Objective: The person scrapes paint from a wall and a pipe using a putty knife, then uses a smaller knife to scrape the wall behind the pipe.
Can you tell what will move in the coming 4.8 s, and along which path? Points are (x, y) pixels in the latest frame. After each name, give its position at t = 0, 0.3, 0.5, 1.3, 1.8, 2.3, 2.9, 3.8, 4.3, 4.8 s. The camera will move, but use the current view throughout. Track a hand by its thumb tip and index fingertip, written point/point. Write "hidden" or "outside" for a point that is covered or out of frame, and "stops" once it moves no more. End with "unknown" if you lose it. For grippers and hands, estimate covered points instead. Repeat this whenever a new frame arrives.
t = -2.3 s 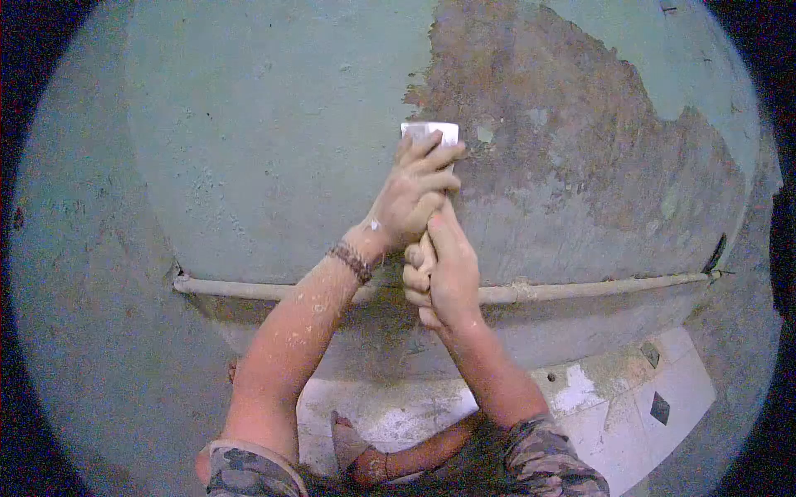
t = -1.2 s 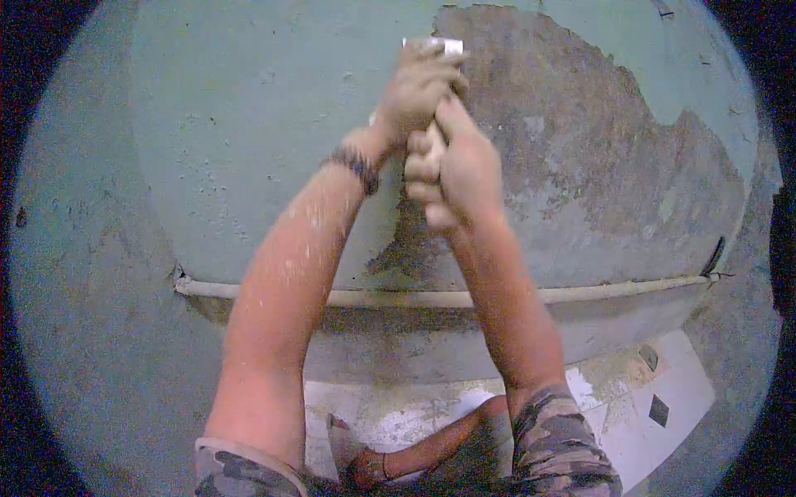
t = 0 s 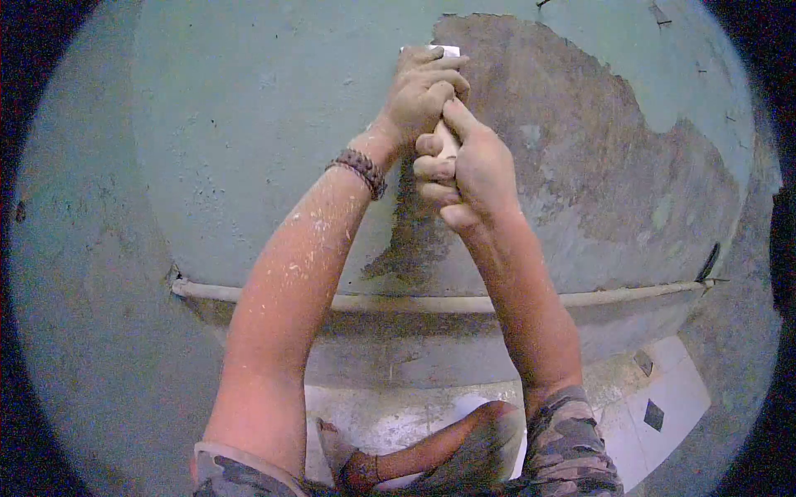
metal putty knife with cream handle: (437, 106) (442, 95) (442, 90) (449, 72) (447, 61) (446, 67) (403, 330) (438, 203) (433, 208) (438, 213)
left hand: (454, 103)/(449, 103) (459, 94)/(462, 90) (461, 96)/(462, 86) (474, 78)/(480, 61) (462, 66)/(471, 54) (455, 69)/(462, 60) (415, 325)/(423, 293) (426, 221)/(449, 182) (432, 203)/(442, 170) (438, 199)/(447, 167)
right hand: (451, 101)/(438, 115) (449, 94)/(439, 109) (452, 87)/(439, 101) (458, 70)/(452, 73) (456, 70)/(448, 76) (452, 66)/(444, 79) (411, 357)/(409, 336) (444, 228)/(447, 201) (437, 224)/(438, 198) (445, 222)/(444, 194)

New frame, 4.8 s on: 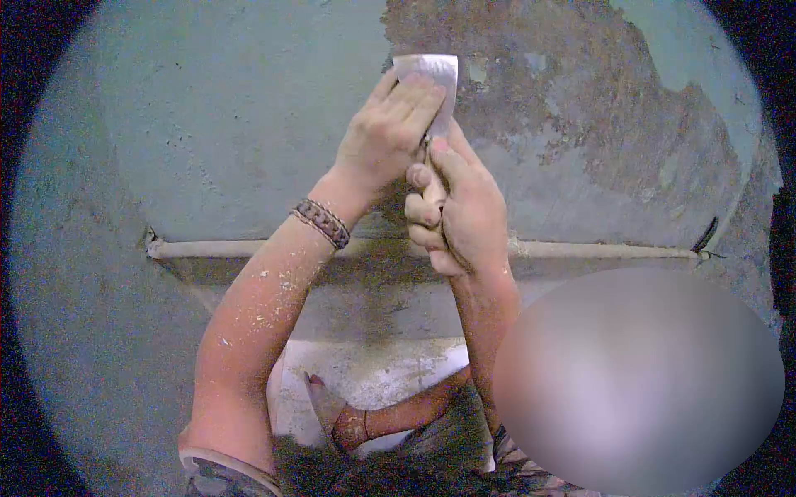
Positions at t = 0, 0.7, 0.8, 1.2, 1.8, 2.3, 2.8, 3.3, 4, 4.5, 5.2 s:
metal putty knife with cream handle: (430, 137) (398, 291) (394, 291) (374, 249) (376, 234) (378, 244) (381, 215) (385, 238) (384, 226) (386, 226) (394, 221)
left hand: (430, 123)/(441, 87) (384, 298)/(390, 279) (365, 295)/(364, 278) (373, 231)/(383, 242) (380, 211)/(386, 227) (380, 214)/(384, 232) (380, 189)/(393, 208) (388, 211)/(398, 222) (386, 198)/(390, 213) (392, 199)/(397, 209) (399, 189)/(405, 185)
right hand: (440, 144)/(438, 115) (411, 307)/(400, 292) (407, 307)/(394, 290) (381, 278)/(380, 264) (383, 256)/(384, 241) (381, 261)/(382, 245) (390, 244)/(384, 231) (390, 261)/(380, 248) (389, 248)/(385, 228) (390, 251)/(388, 230) (399, 228)/(392, 211)

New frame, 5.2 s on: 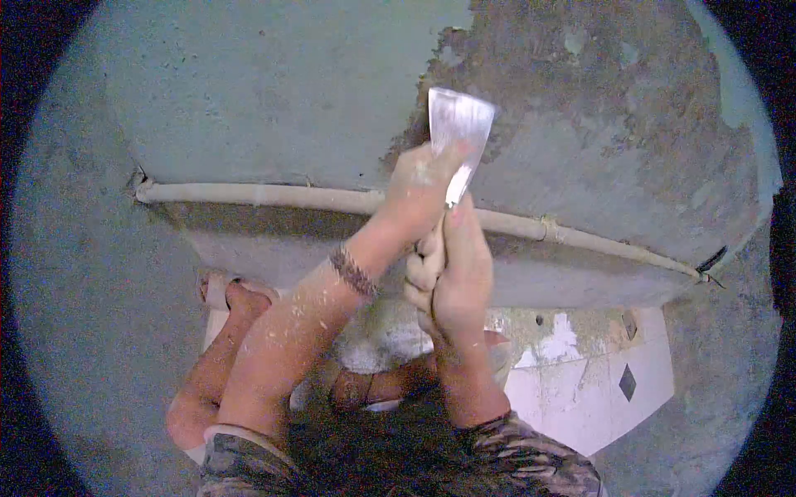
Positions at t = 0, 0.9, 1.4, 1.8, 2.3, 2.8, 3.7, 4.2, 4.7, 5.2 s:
metal putty knife with cream handle: (451, 184) (466, 137) (449, 160) (473, 153) (484, 93) (545, 11) (433, 192) (482, 51) (474, 98) (489, 5)
left hand: (459, 147)/(462, 142) (482, 95)/(474, 107) (467, 112)/(466, 146) (463, 166)/(473, 188) (493, 101)/(498, 121) (564, 9)/(558, 36) (440, 218)/(441, 219) (501, 55)/(503, 76) (496, 103)/(500, 128) (511, 9)/(521, 49)
right hand: (470, 198)/(454, 173) (488, 155)/(453, 157) (514, 163)/(517, 135) (476, 118)/(465, 77) (475, 54)/(478, 6) outside (435, 136)/(421, 97) (477, 8)/outside (471, 40)/outside outside

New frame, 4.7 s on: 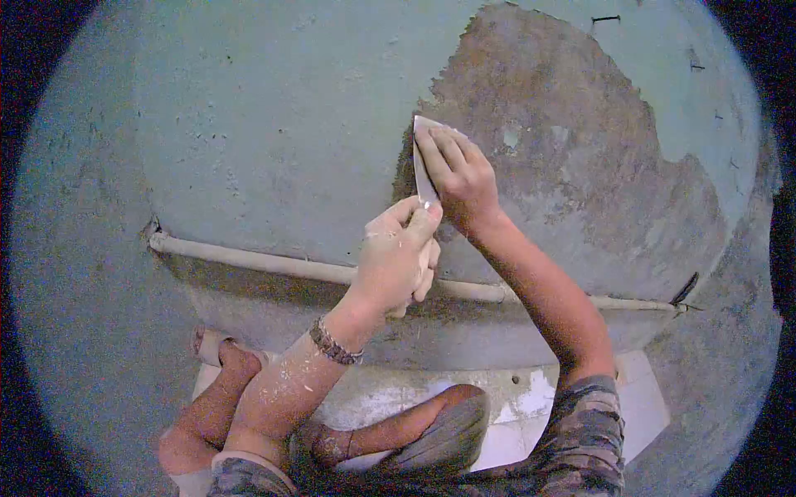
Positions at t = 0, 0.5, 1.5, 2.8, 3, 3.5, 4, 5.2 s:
metal putty knife with cream handle: (429, 199) (439, 132) (456, 100) (466, 69) (470, 63) (471, 48) (468, 45) (465, 102)
left hand: (440, 204)/(445, 219) (448, 143)/(455, 168) (472, 102)/(476, 135) (481, 65)/(483, 90) (486, 70)/(487, 95) (491, 53)/(491, 77) (479, 44)/(489, 69) (488, 95)/(488, 124)
right hand: (431, 152)/(425, 121) (440, 105)/(434, 71) (453, 74)/(439, 38) (462, 57)/(453, 21) (465, 57)/(456, 20) (466, 45)/(458, 8) (458, 36)/(455, 4) (464, 73)/(453, 36)

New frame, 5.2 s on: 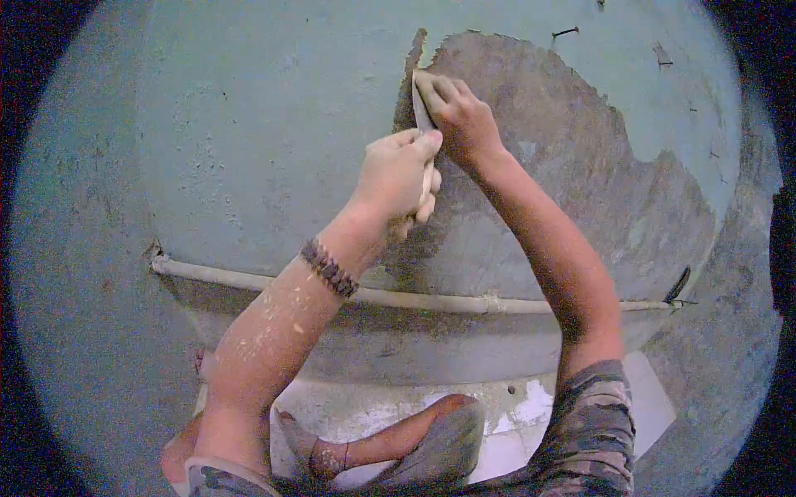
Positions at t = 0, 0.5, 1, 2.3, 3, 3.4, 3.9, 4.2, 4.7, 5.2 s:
metal putty knife with cream handle: (427, 129) (434, 103) (441, 90) (320, 387) (358, 393) (336, 439) (334, 419) (331, 404) (387, 389) (381, 391)
left hand: (440, 122)/(442, 147) (450, 96)/(447, 121) (456, 90)/(456, 114) (317, 395)/(321, 402) (321, 361)/(317, 359) (315, 383)/(314, 381) (317, 387)/(312, 387) (301, 394)/(297, 394) (206, 390)/(197, 379) (279, 377)/(274, 372)
right hand: (429, 102)/(417, 69) (432, 89)/(422, 54) (437, 79)/(427, 51) (354, 406)/(351, 389) (370, 409)/(366, 393) (326, 461)/(315, 458) (333, 431)/(332, 419) (339, 418)/(335, 403) (390, 397)/(391, 394) (389, 400)/(388, 398)

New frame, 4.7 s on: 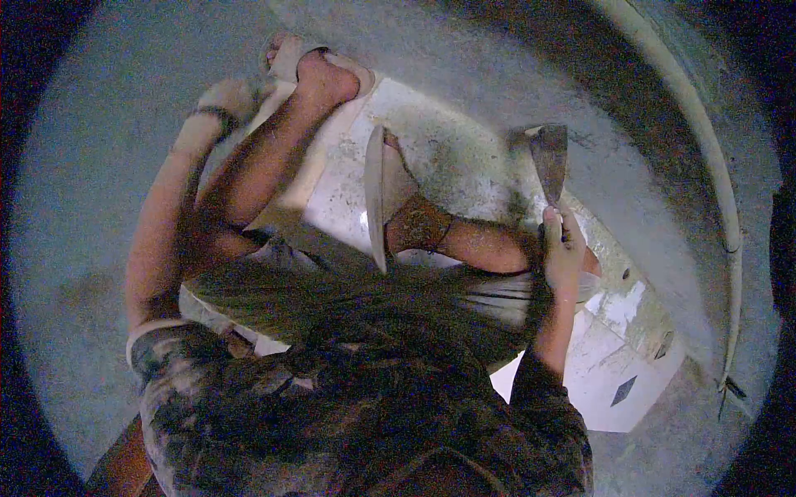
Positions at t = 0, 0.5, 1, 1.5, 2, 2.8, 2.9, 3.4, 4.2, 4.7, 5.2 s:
metal putty knife with cream handle: (551, 193) (549, 201) (655, 137) (637, 111) (656, 110) (628, 103) (639, 102) (636, 99) (666, 86) (695, 85) (709, 93)
left hand: (263, 96)/(256, 80) (388, 98)/(381, 84) (691, 90)/(673, 68) (676, 89)/(662, 108) (664, 103)/(658, 130) (639, 97)/(641, 104) (649, 77)/(645, 105) (651, 75)/(627, 111) (691, 68)/(662, 112) (713, 65)/(681, 111) unknown
right hand: (549, 212)/(549, 202) (552, 230)/(548, 215) (636, 205)/(613, 135) (616, 166)/(603, 124) (653, 157)/(625, 101) (621, 169)/(603, 115) (632, 172)/(616, 100) (647, 148)/(623, 90) (669, 130)/(643, 90) (702, 154)/(677, 93) (729, 127)/(702, 65)

